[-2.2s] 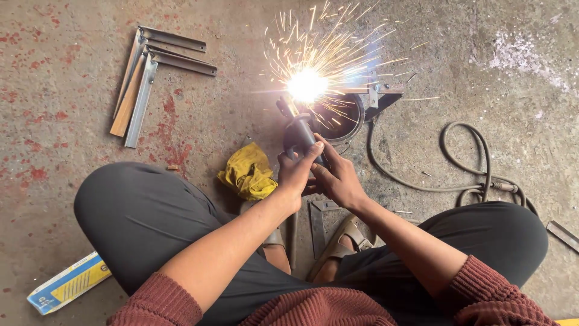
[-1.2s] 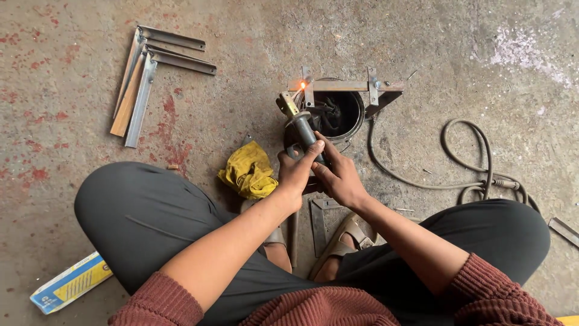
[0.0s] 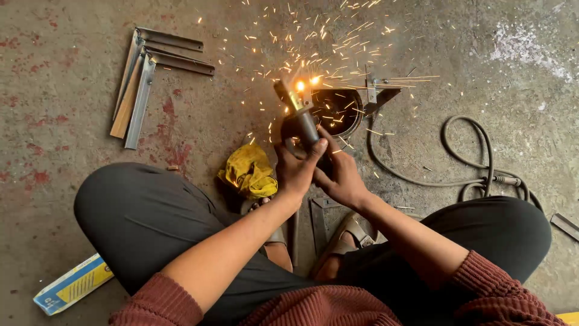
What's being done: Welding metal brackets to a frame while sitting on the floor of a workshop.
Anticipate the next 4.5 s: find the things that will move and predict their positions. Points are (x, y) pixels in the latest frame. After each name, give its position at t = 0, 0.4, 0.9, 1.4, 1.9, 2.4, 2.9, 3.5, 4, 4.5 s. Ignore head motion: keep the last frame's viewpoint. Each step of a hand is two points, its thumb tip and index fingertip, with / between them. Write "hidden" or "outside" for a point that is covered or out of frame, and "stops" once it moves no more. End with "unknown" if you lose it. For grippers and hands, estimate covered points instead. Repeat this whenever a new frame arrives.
welding electrode holder: (303, 123) (355, 116) (348, 119) stops
left hand: (322, 144)/(297, 138) (342, 151)/(327, 122) (346, 157)/(329, 124) (344, 155)/(330, 121) (345, 155)/(329, 123) (343, 155)/(327, 124) (344, 155)/(328, 123) (343, 155)/(325, 124) (342, 156)/(325, 120) (342, 155)/(329, 123)
right hand: (312, 166)/(319, 128) (342, 141)/(353, 123) (345, 141)/(358, 118) (342, 141)/(356, 119) (342, 140)/(357, 117) (341, 142)/(356, 120) (342, 142)/(357, 117) (341, 143)/(355, 119) (341, 141)/(360, 116) (340, 144)/(355, 120)

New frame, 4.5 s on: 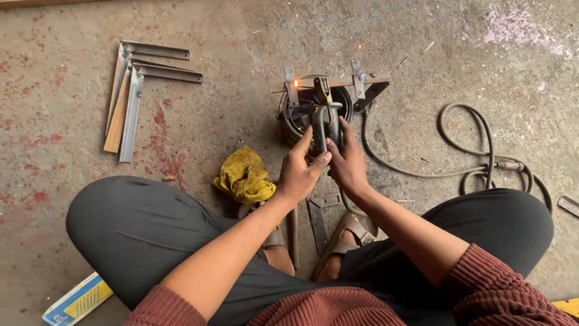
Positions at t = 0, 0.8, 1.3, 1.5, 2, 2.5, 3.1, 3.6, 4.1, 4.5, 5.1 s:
welding electrode holder: (330, 118) (331, 118) (330, 119) (330, 119) (345, 114) (338, 118) (342, 114) (343, 117) (343, 117) (343, 117) (343, 111)
left hand: (330, 154)/(315, 123) (331, 154)/(315, 127) (331, 154)/(314, 123) (331, 154)/(312, 124) (335, 153)/(318, 119) (336, 167)/(320, 135) (339, 174)/(325, 134) stops
right hand: (329, 142)/(342, 117) (329, 142)/(343, 116) (329, 142)/(342, 118) (329, 141)/(340, 117) (335, 145)/(352, 114) (340, 156)/(346, 120) (343, 149)/(361, 118) (343, 148)/(357, 118) (342, 146)/(357, 119) (342, 147)/(358, 120) (342, 144)/(356, 115)

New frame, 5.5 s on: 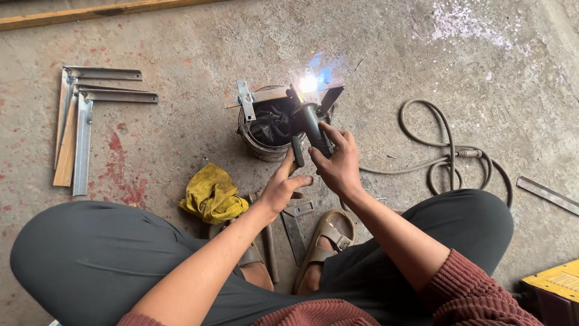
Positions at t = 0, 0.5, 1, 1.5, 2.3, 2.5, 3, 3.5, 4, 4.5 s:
welding electrode holder: (309, 120) (310, 121) (307, 118) (308, 120) (307, 117) (308, 119) (310, 120) (328, 112) (346, 104) (394, 153)
left hand: (310, 178)/(293, 140) (310, 179)/(292, 141) (309, 178)/(292, 137) (308, 179)/(292, 139) (309, 179)/(292, 136) (309, 178)/(292, 136) (309, 179)/(295, 139) (309, 179)/(296, 138) (320, 183)/(307, 150) (323, 219)/(328, 200)
right hand: (311, 150)/(320, 122) (311, 150)/(321, 122) (311, 150)/(319, 120) (312, 150)/(319, 122) (312, 150)/(319, 125) (312, 150)/(319, 124) (312, 152)/(319, 125) (314, 150)/(320, 137) (342, 135)/(355, 117) (395, 151)/(402, 144)

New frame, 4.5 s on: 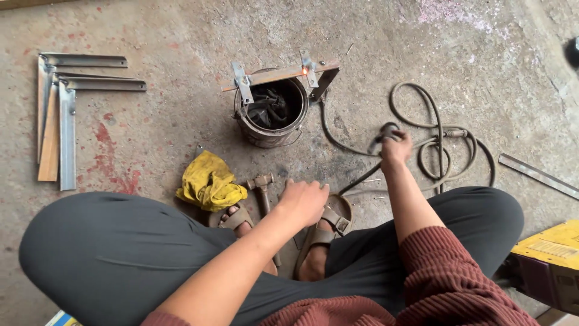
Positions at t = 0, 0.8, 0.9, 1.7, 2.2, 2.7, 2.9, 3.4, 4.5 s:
yellow cloth: (210, 182) (207, 178) (206, 176) (350, 109) (342, 89) (342, 85) (339, 80) (353, 99) (404, 32)
rusty L-bracket with two welded tabs: (284, 74) (284, 74) (284, 74) (284, 74) (304, 83) (298, 78) (291, 71) (314, 78) outside
left hand: (319, 206)/(323, 187) (237, 194)/(224, 165) (230, 185)/(213, 166) (275, 198)/(275, 167) (282, 207)/(284, 185) (280, 203)/(279, 186) (280, 202)/(277, 188) (277, 201)/(276, 187) (270, 197)/(269, 185)
right hand: (387, 136)/(395, 129) (340, 123)/(339, 112) (327, 151)/(316, 141) (340, 124)/(345, 113) (323, 100)/(333, 88) (327, 87)/(335, 88) (326, 81)/(335, 85) (341, 94)/(349, 92) (403, 30)/(398, 29)

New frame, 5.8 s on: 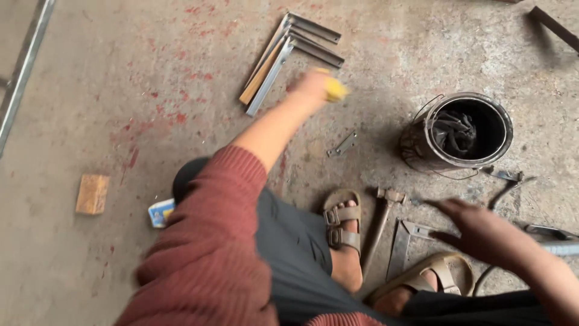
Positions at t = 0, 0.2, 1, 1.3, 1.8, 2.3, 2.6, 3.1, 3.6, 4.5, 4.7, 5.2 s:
yellow cloth: (331, 88) (264, 75) (262, 82) (300, 4) (467, 79) (468, 116) (469, 122) (454, 113) (449, 111) stops
grey steel L-bracket: (278, 65) (278, 65) (285, 57) outside (555, 84) (533, 118) (521, 125) (508, 126) (503, 121) (497, 109) (495, 109) (491, 108)
ground cable with metal end piece: (505, 175) (505, 175) (505, 175) (505, 175) (505, 175) (505, 175) (505, 175) (505, 175) (505, 175) (477, 145) (473, 143) (473, 142)
left hand: (331, 88)/(332, 84) (264, 69)/(262, 65) (272, 90)/(260, 80) (299, 14)/(291, 6) (455, 64)/(470, 59) (460, 103)/(471, 101) (460, 105)/(474, 106) (445, 96)/(451, 94) (433, 91)/(445, 94) (429, 91)/(440, 90) (425, 89)/(437, 90) (432, 88)/(441, 89)
right hand: (431, 233)/(425, 195) (427, 247)/(415, 208) (437, 234)/(428, 193) (438, 236)/(430, 195) (439, 234)/(434, 198) (433, 234)/(430, 200) (432, 233)/(429, 200) (433, 232)/(430, 197) (432, 232)/(429, 198) (462, 169)/(476, 167) stops

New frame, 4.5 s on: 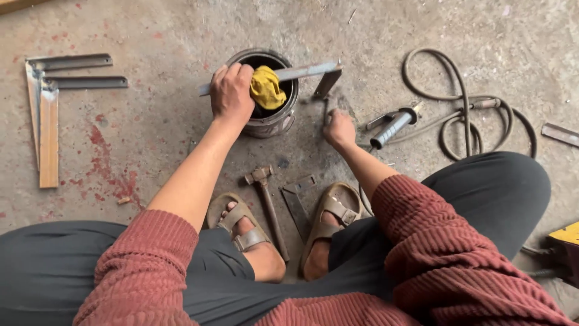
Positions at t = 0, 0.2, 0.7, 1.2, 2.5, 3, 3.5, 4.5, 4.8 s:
yellow cloth: (266, 88) (268, 87) (266, 88) (264, 78) (88, 140) (133, 100) (270, 139) (320, 116) (329, 113)
ground cable with metal end piece: (318, 99) (314, 100) (311, 100) (305, 106) (306, 104) (306, 104) hidden hidden hidden
small flat metal tab with holes: (196, 156) (196, 156) (196, 156) (196, 156) (196, 156) (203, 171) (315, 109) (318, 75) (324, 68)
left hand: (241, 83)/(248, 78) (238, 82)/(247, 78) (242, 79)/(249, 76) (240, 56)/(244, 57) (8, 116)/(15, 99) (105, 73)/(118, 65) (278, 119)/(277, 111) (318, 97)/(319, 98) (327, 91)/(328, 92)
right hand: (323, 123)/(331, 115) (324, 126)/(329, 118) (322, 127)/(328, 116) (323, 128)/(327, 120) (213, 166)/(192, 157) (222, 166)/(219, 159) (325, 106)/(317, 93) (417, 54)/(414, 46) (397, 110)/(423, 107)

